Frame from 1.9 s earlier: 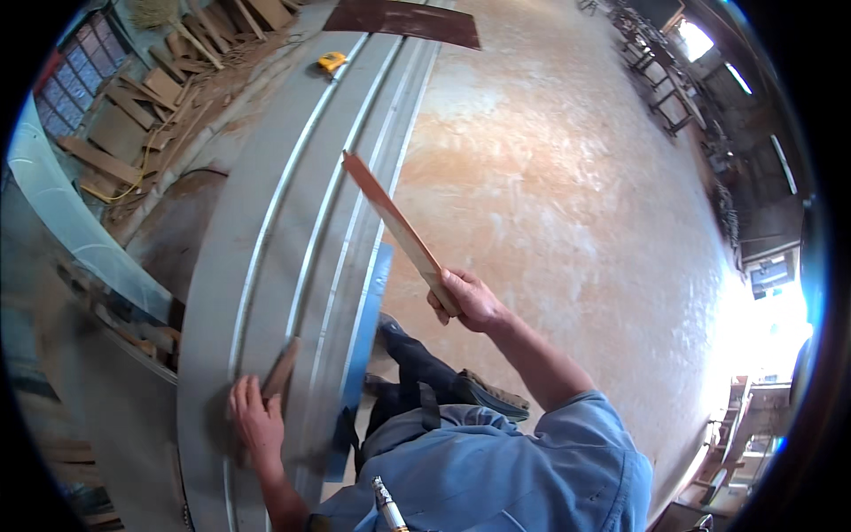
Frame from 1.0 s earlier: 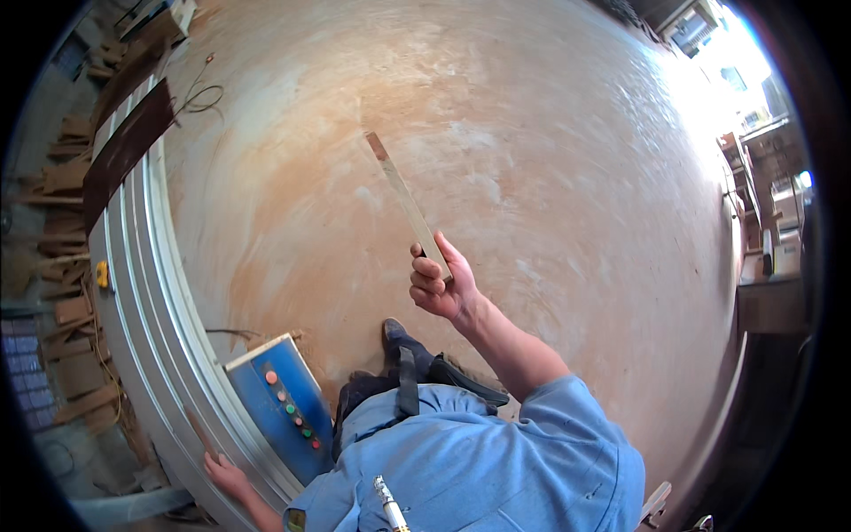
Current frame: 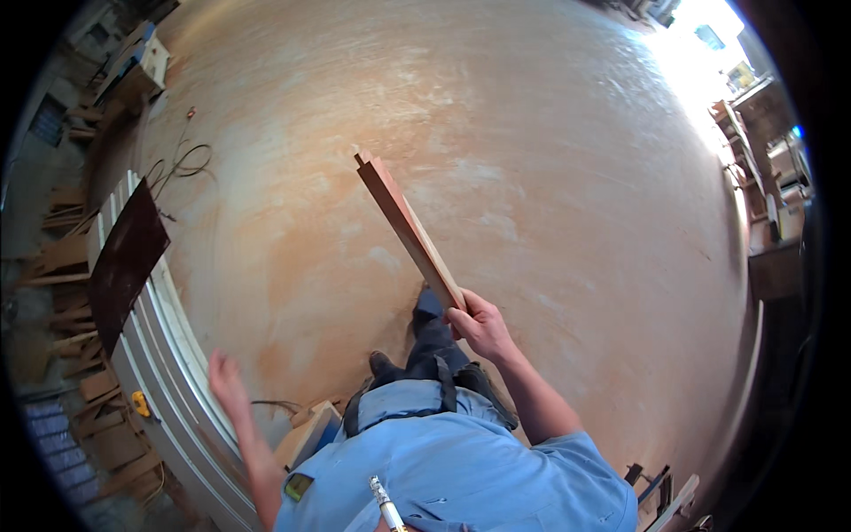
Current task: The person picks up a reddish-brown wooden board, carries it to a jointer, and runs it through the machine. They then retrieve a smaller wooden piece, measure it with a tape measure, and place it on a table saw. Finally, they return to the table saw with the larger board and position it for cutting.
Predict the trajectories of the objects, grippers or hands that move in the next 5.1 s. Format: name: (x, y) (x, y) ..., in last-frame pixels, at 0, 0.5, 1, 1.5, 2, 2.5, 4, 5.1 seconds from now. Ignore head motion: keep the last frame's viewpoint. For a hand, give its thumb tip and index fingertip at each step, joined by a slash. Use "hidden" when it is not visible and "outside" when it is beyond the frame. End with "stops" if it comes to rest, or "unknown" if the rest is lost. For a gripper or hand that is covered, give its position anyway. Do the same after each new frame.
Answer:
long two-tone wooden strip with tenon: (410, 233) (415, 158) (420, 90) (404, 29) outside outside (473, 12) outside
left hand: (226, 360)/(217, 350) (380, 129)/(391, 127) (392, 55)/(396, 60) (385, 3)/(388, 14) outside outside (377, 2)/(378, 4) outside
right hand: (452, 311)/(443, 296) (469, 212)/(463, 227) (466, 112)/(453, 129) (435, 53)/(435, 62) (453, 14)/(454, 21) (460, 1)/(456, 8) (478, 23)/(478, 21) outside

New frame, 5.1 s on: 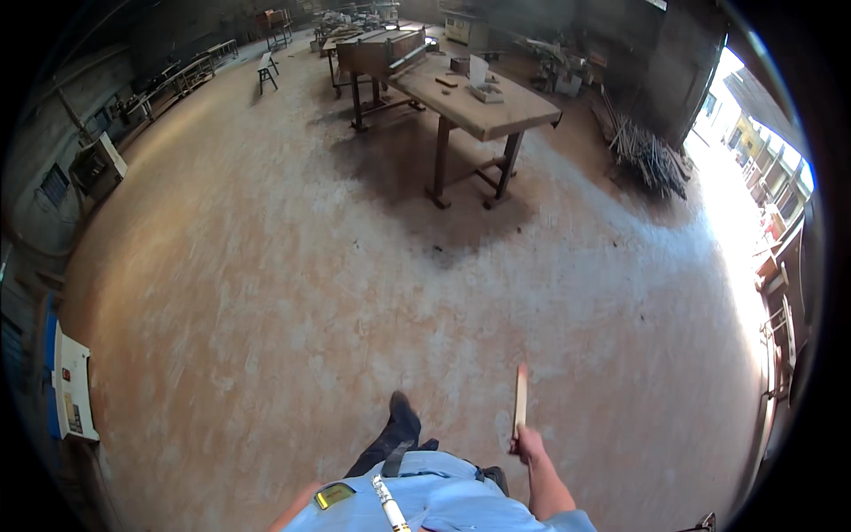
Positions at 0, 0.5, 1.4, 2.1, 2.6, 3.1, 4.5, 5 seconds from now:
long two-tone wooden strip with tenon: (520, 403) (512, 353) (494, 122) (474, 106) stops
cigarette in holder: (388, 505) (388, 505) (388, 505) (388, 505) (388, 505) (388, 505) (522, 33) (494, 58)
left hand: (323, 476)/(327, 483) (331, 311)/(333, 313) (363, 203)/(364, 205) (457, 197)/(455, 205) (555, 135)/(553, 140) (574, 98)/(574, 100) (528, 34)/(525, 33) (494, 56)/(492, 58)
right hand: (518, 424)/(513, 435) (512, 361)/(507, 367) (478, 129)/(476, 130) (570, 239)/(567, 257) (604, 220)/(598, 230) (615, 194)/(614, 197) (554, 99)/(555, 101) (497, 67)/(499, 69)

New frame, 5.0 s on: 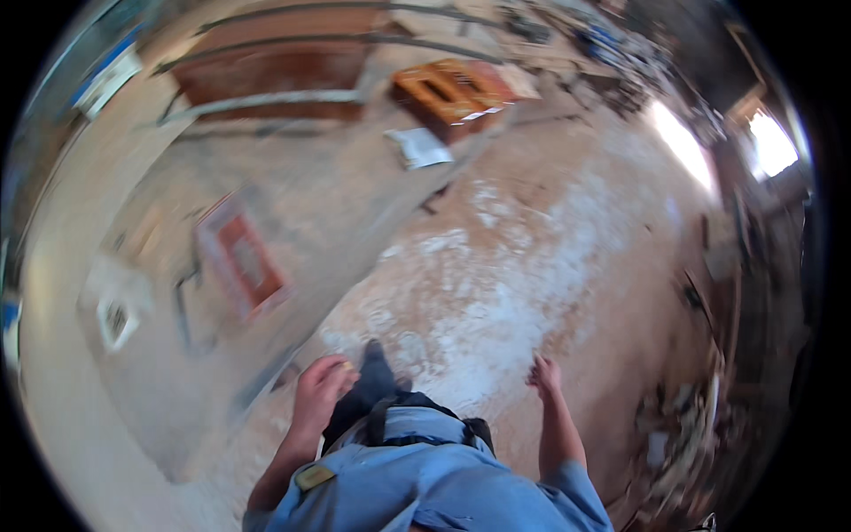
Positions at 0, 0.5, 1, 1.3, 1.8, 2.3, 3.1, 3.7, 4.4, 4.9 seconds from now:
glossy light wooden panel: (519, 82) (519, 82) (519, 82) (513, 84) (567, 101) (487, 258) (180, 499) (123, 488) (57, 441) (33, 401)
cigarette in holder: (346, 367) (346, 261) hidden hidden hidden (401, 474) outside hidden hidden (346, 364)
left hand: (347, 365)/(351, 357) (347, 269)/(346, 264) (380, 308)/(364, 314) (386, 356)/(373, 365) (428, 333)/(422, 335) (408, 471)/(403, 469) outside unknown
right hand: (535, 356)/(532, 361) (515, 247)/(510, 252) (526, 110)/(520, 116) (527, 104)/(522, 108) (576, 137)/(567, 137) (519, 241)/(514, 245) (191, 464)/(194, 465) (133, 472)/(135, 473) (62, 432)/(64, 432) (40, 397)/(41, 396)

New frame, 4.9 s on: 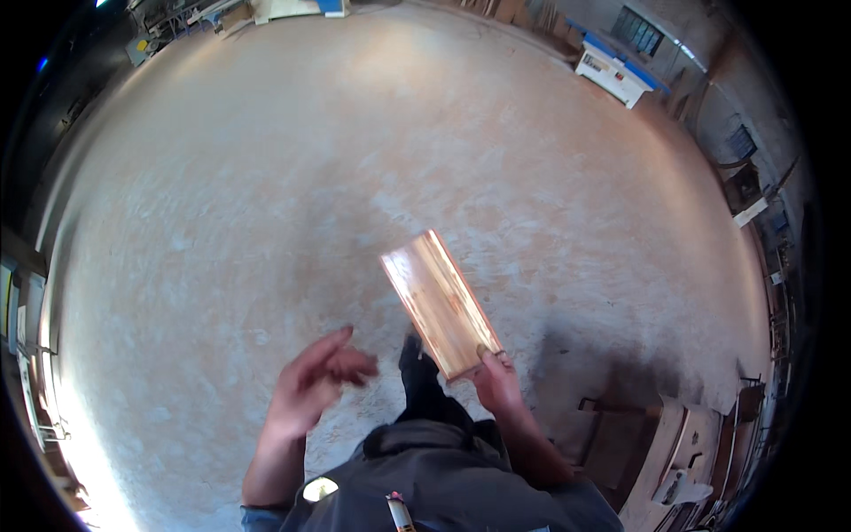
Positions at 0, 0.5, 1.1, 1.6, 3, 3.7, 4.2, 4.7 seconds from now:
glossy light wooden panel: (440, 303) (359, 181) (342, 138) (308, 73) outside outside outside outside
left hand: (339, 392)/(349, 339) (366, 208)/(367, 207) (342, 169)/(344, 168) (306, 97)/(307, 100) (280, 5)/(280, 6) outside outside outside
right hand: (487, 353)/(473, 338) (420, 209)/(410, 201) (514, 269)/(510, 277) (440, 112)/(439, 117) (357, 32)/(358, 36) outside outside outside

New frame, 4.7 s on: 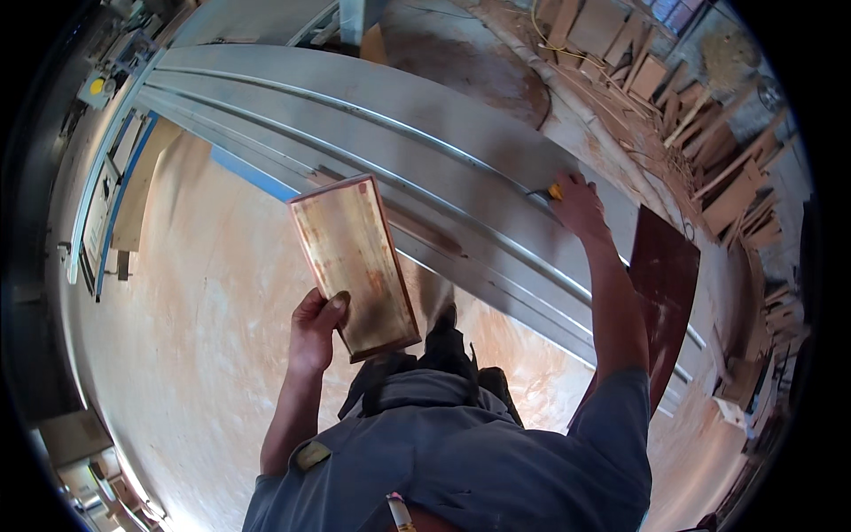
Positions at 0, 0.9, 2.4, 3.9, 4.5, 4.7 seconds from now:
glossy light wooden panel: (355, 266) (269, 208) (289, 255) (252, 224) stops
yellow tape measure: (561, 190) (421, 316) (385, 296) (399, 323) (395, 316) (396, 316)
left hand: (341, 298)/(347, 296) (263, 237)/(268, 234) (271, 282)/(274, 271) (247, 255)/(252, 249) (240, 251)/(245, 239) (239, 252)/(243, 240)
right hand: (559, 205)/(562, 173) (432, 320)/(428, 306) (384, 320)/(376, 293) (393, 292)/(398, 303) (389, 284)/(395, 295) (390, 285)/(397, 296)

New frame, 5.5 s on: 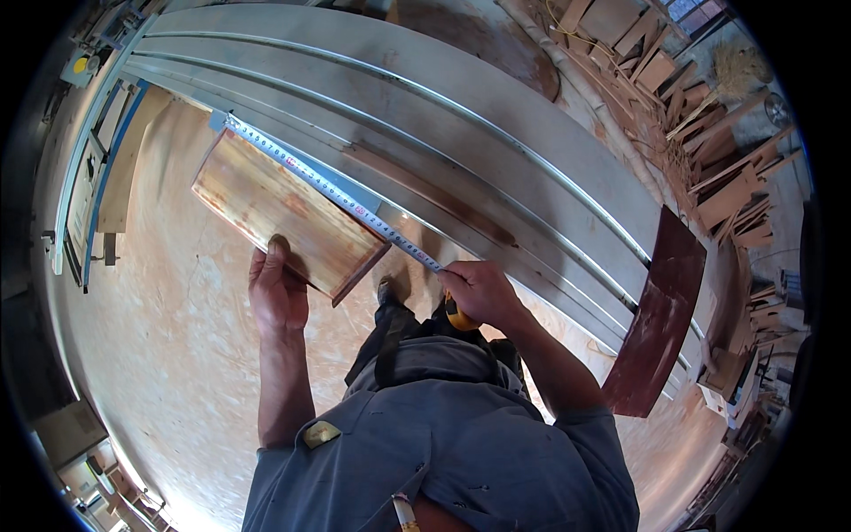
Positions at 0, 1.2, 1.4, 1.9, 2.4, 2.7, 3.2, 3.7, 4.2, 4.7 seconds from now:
glossy light wooden panel: (290, 214) (294, 212) (294, 212) (295, 210) (388, 199) (452, 167) (499, 153) (503, 147) stops
yellow tape measure: (459, 311) (459, 309) (458, 308) (459, 311) (520, 304) (548, 323) (578, 320) (561, 308) (400, 206) (355, 103)
left hand: (273, 244)/(275, 234) (275, 244)/(278, 230) (274, 245)/(278, 231) (278, 239)/(281, 228) (364, 214)/(370, 202) (430, 158)/(428, 146) (478, 144)/(470, 137) (409, 212)/(403, 198) (276, 315)/(275, 310) (213, 294)/(215, 293)
right hand: (442, 275)/(445, 280) (444, 274)/(448, 279) (444, 274)/(446, 279) (443, 274)/(446, 278) (523, 267)/(515, 278) (553, 287)/(544, 299) (584, 286)/(575, 295) (565, 270)/(555, 281) (388, 156)/(390, 170) (340, 73)/(355, 76)

